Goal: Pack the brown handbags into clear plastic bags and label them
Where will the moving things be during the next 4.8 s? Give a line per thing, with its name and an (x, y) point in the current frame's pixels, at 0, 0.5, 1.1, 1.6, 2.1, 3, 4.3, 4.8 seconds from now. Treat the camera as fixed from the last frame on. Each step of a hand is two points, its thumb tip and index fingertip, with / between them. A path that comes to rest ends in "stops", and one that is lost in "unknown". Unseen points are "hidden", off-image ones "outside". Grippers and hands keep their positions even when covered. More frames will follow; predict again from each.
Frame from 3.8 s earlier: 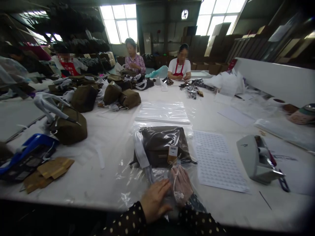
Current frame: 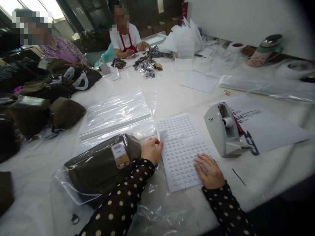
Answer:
brown handbag: (102, 165) (102, 165) (102, 165) (102, 165) (102, 165) (102, 165) hidden (108, 208)
clear plastic bag: (116, 184) (116, 184) (116, 184) (116, 184) (116, 184) (119, 184) hidden (125, 170)
small label sticker: hidden hidden hidden (187, 144) (160, 155) (74, 167) hidden hidden
left hand: (163, 143)/(160, 146) (173, 134)/(185, 144) (183, 145)/(184, 139) (177, 138)/(181, 138) (119, 226)/(124, 219) outside/(50, 231) unknown
right hand: (197, 165)/(195, 160) (194, 146)/(193, 142) (189, 145)/(191, 144) (190, 147)/(191, 150) (157, 155)/(159, 155) (70, 169)/(79, 164) unknown

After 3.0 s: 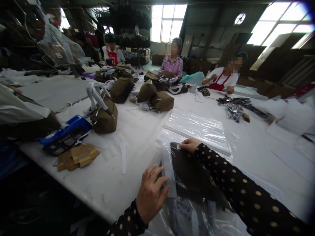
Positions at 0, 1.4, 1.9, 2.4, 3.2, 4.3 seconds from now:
brown handbag: (192, 174) hidden (198, 204) (214, 232) (236, 166) (201, 180)
clear plastic bag: (190, 187) hidden (207, 182) (202, 192) (219, 167) (192, 197)
left hand: (165, 186)/(169, 180) outside/(112, 191) (164, 167)/(150, 133) (165, 132)/(165, 133) (155, 162)/(157, 160) (193, 181)/(191, 181)

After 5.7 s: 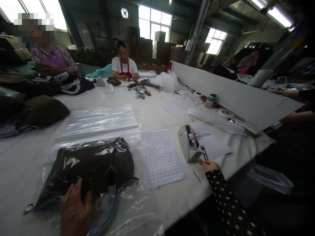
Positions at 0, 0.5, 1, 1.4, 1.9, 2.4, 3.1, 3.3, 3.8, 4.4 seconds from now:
clear plastic bag: (98, 187) (98, 189) (101, 194) (88, 200) (99, 197) (104, 200) (96, 208) (90, 202) (86, 209) (78, 213)
left hand: (90, 194)/(79, 179) (91, 194)/(79, 181) (88, 196)/(75, 185) (84, 201)/(59, 196) (88, 200)/(86, 186) outside outside outside (79, 235)/(73, 216) (83, 227)/(72, 211)
right hand: (200, 160)/(203, 166) (199, 150)/(203, 146) unknown

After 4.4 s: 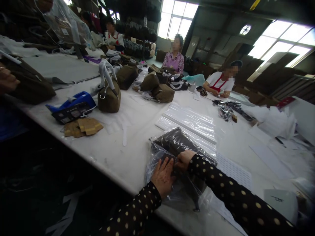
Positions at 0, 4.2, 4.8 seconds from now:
brown handbag: hidden (183, 208) (180, 183)
left hand: (175, 177)/(175, 162) (177, 178)/(171, 156) (159, 182)/(160, 164)

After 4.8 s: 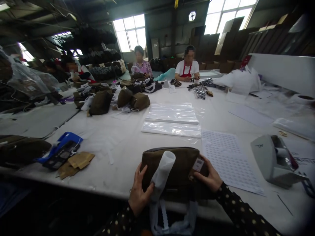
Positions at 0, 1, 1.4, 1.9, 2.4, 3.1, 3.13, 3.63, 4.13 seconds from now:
brown handbag: (172, 174) (166, 157) (167, 151) (166, 146) stops
clear plastic bag: (171, 128) (171, 128) (171, 128) (172, 126) (171, 128) (170, 124) (170, 123) (170, 120) (172, 120)
left hand: (150, 181)/(146, 166) (166, 156)/(165, 143) (151, 147)/(154, 137) (160, 126)/(159, 125) (159, 126)/(157, 127) (158, 121)/(156, 121) (159, 121)/(156, 120) (156, 116)/(156, 118) (155, 116)/(154, 117)
right hand: (194, 172)/(198, 155) (169, 153)/(166, 142) (174, 150)/(174, 136) (179, 128)/(178, 128) (180, 134)/(180, 130) (182, 123)/(183, 123) (182, 123)/(183, 123) (182, 119)/(186, 118) (193, 117)/(191, 119)

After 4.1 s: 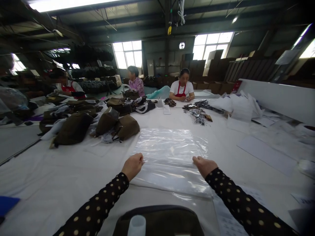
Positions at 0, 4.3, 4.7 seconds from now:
brown handbag: (158, 223) (171, 195) outside
clear plastic bag: (168, 170) (178, 184) outside
left hand: (144, 161)/(141, 163) (39, 200)/(68, 204) outside

